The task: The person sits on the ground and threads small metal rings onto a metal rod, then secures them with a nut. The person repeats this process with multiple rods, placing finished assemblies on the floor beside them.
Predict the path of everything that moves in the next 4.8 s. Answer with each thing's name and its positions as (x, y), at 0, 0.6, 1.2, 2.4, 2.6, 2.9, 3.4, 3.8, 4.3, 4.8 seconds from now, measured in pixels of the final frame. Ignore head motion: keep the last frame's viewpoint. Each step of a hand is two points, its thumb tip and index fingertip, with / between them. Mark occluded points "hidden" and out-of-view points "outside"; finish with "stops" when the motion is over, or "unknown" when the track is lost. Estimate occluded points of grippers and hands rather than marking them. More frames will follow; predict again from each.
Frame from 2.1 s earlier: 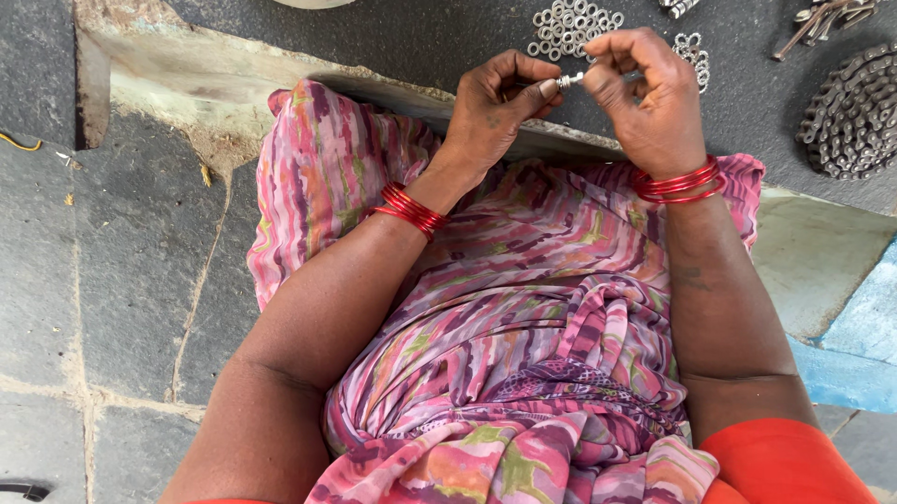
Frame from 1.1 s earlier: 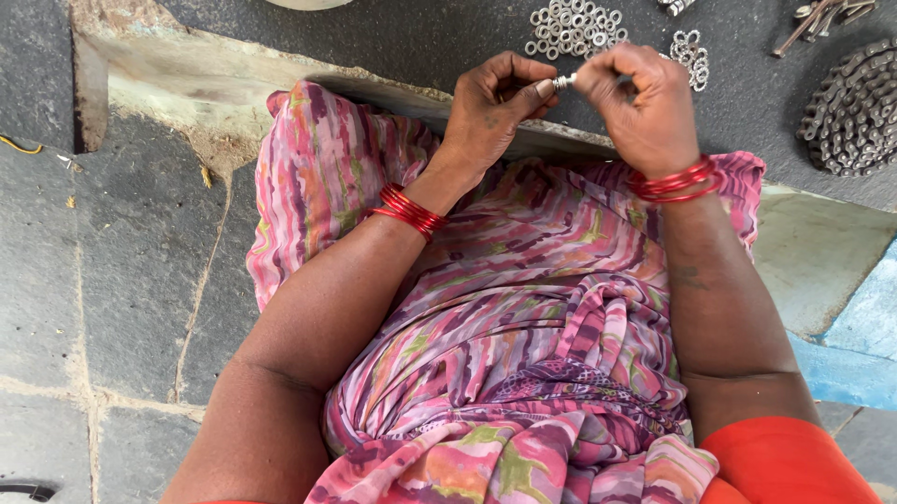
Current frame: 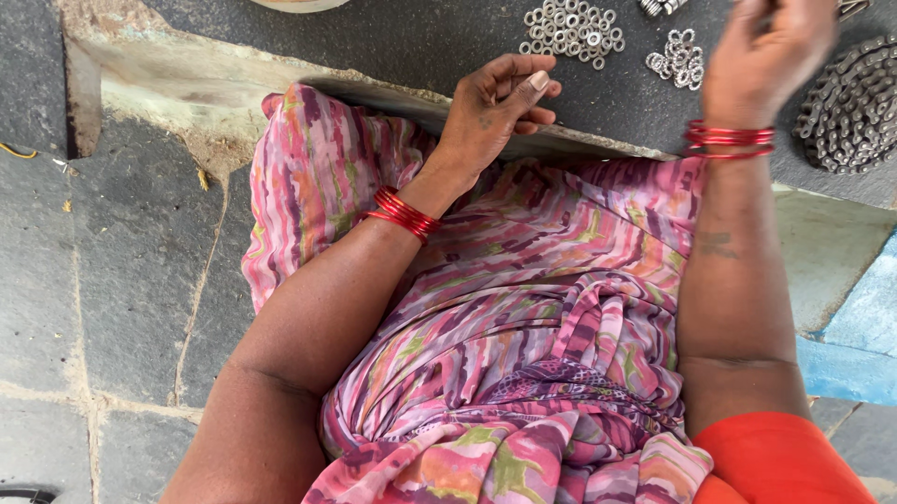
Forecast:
small metal ring: hidden hidden hidden (578, 59) (564, 67) (564, 68) (559, 72) (560, 75) (562, 73) (552, 76)
left hand: (539, 80)/(548, 64) (537, 65)/(554, 58) (547, 85)/(553, 73) (536, 86)/(535, 83) (538, 87)/(537, 84) (542, 89)/(538, 89) (540, 89)/(540, 86) (540, 88)/(540, 86) (537, 86)/(542, 77) (536, 85)/(543, 75)
right hand: outside/(766, 9) (785, 8)/(804, 15) (560, 86)/(551, 84) (583, 59)/(587, 56) (576, 67)/(570, 65) (569, 72)/(571, 64) (557, 84)/(566, 69) (557, 83)/(567, 70) (564, 80)/(568, 60) (557, 87)/(563, 67)

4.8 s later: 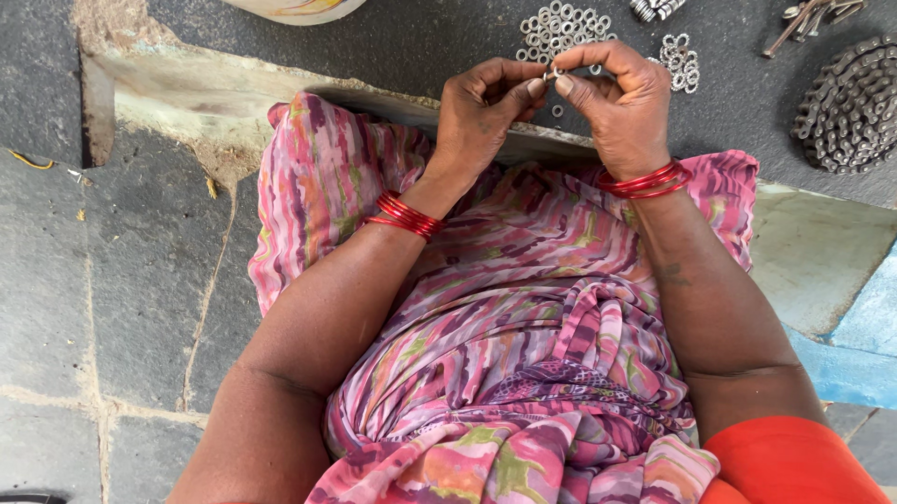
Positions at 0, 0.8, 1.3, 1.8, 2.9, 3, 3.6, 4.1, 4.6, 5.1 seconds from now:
brownish threaded metal rod: (548, 77) (548, 80) (551, 78) (521, 51) (537, 64) (537, 63) (546, 71) (538, 55) (534, 65) (537, 66)
small metal ring: (556, 111) (556, 111) (556, 111) (556, 111) hidden hidden (564, 61) hidden hidden hidden
left hand: (536, 83)/(543, 72) (537, 84)/(540, 76) (537, 84)/(541, 76) (510, 59)/(513, 40) (521, 72)/(527, 59) (522, 74)/(527, 62) (531, 78)/(535, 68) (525, 67)/(527, 51) (523, 76)/(525, 62) (522, 79)/(525, 65)
right hand: (556, 83)/(562, 63) (559, 81)/(564, 70) (560, 82)/(560, 60) (570, 102)/(571, 82) (545, 95)/(550, 79) (542, 96)/(550, 79) (564, 67)/(568, 55) (602, 39)/(619, 1) (603, 52)/(616, 23) (583, 48)/(591, 41)

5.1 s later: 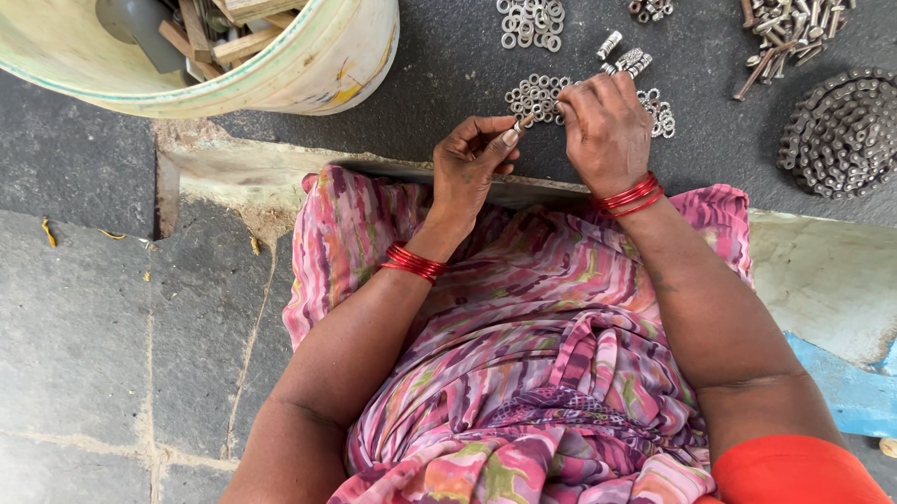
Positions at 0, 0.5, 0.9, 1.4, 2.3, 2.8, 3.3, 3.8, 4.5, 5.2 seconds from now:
small metal ring: hidden (559, 103) (541, 123) (541, 121) (538, 123) (526, 129) hidden hidden hidden hidden
small metal ring: hidden hidden hidden hidden hidden hidden hidden (573, 117) (535, 123) hidden
right hand: (559, 104)/(564, 98) (561, 102)/(567, 102) (547, 120)/(541, 116) (546, 119)/(539, 112) (546, 125)/(543, 115) (541, 129)/(539, 117) (598, 104)/(596, 91) (580, 113)/(583, 110) (539, 127)/(547, 118) (605, 109)/(604, 103)

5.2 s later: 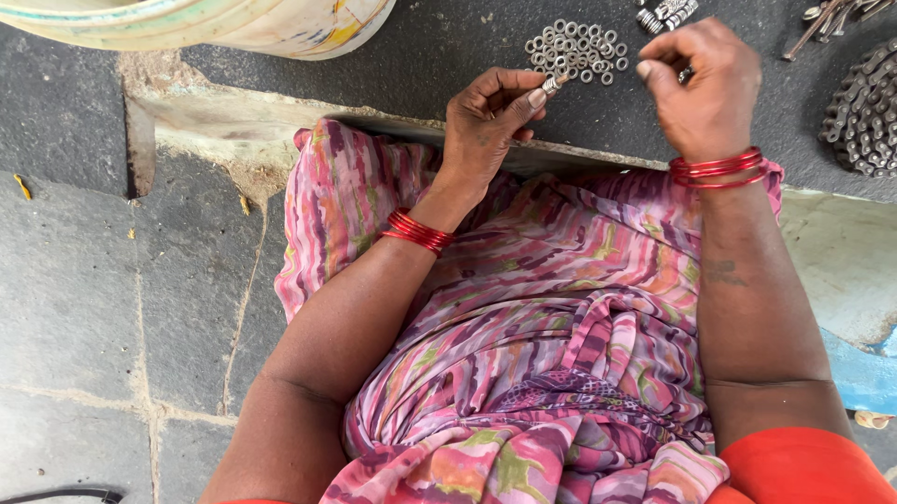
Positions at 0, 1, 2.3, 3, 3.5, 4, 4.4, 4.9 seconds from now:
right hand: (645, 68)/(646, 61) (569, 91)/(581, 80) (584, 78)/(596, 81) (660, 45)/(675, 34) unknown

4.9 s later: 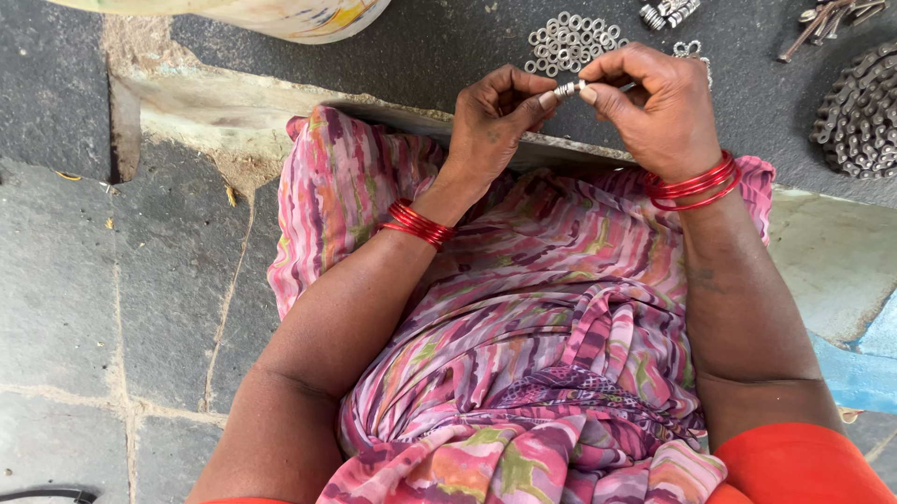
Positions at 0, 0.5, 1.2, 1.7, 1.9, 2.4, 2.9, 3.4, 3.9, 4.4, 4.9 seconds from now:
left hand: (548, 96)/(551, 89) (550, 100)/(553, 93) (553, 100)/(555, 93) (557, 94)/(564, 73) (560, 93)/(570, 74) outside outside outside outside (613, 261)/(659, 213) (580, 126)/(589, 90)

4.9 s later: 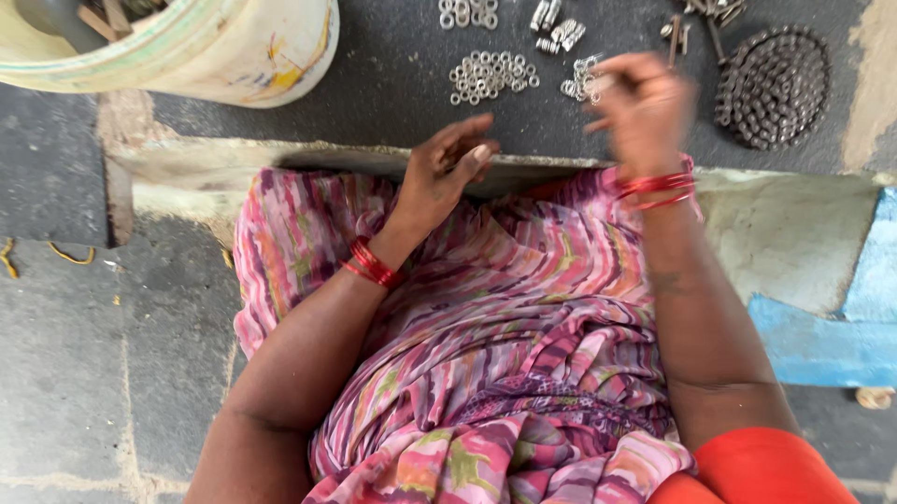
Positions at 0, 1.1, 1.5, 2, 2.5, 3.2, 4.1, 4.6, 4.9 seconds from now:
silver threaded metal rod: (600, 87) (485, 123) (490, 132) (496, 119) (495, 119) (485, 113) (494, 110) stops
small metal ring: hidden hidden (520, 93) (514, 101) (493, 116) hidden hidden hidden hidden
small metal ring: hidden hidden hidden hidden hidden (523, 98) (500, 104) stops
left hand: (482, 145)/(487, 116) (483, 135)/(484, 131) (489, 141)/(473, 136) (489, 130)/(488, 122) (485, 127)/(489, 118) (478, 119)/(481, 109) (481, 121)/(483, 116) stops
right hand: (601, 88)/(603, 76) (539, 93)/(542, 82) (526, 95)/(528, 86) (521, 102)/(526, 101) (496, 125)/(503, 106) (531, 102)/(529, 92) (506, 111)/(510, 101) (506, 113)/(510, 103) (500, 116)/(503, 103)

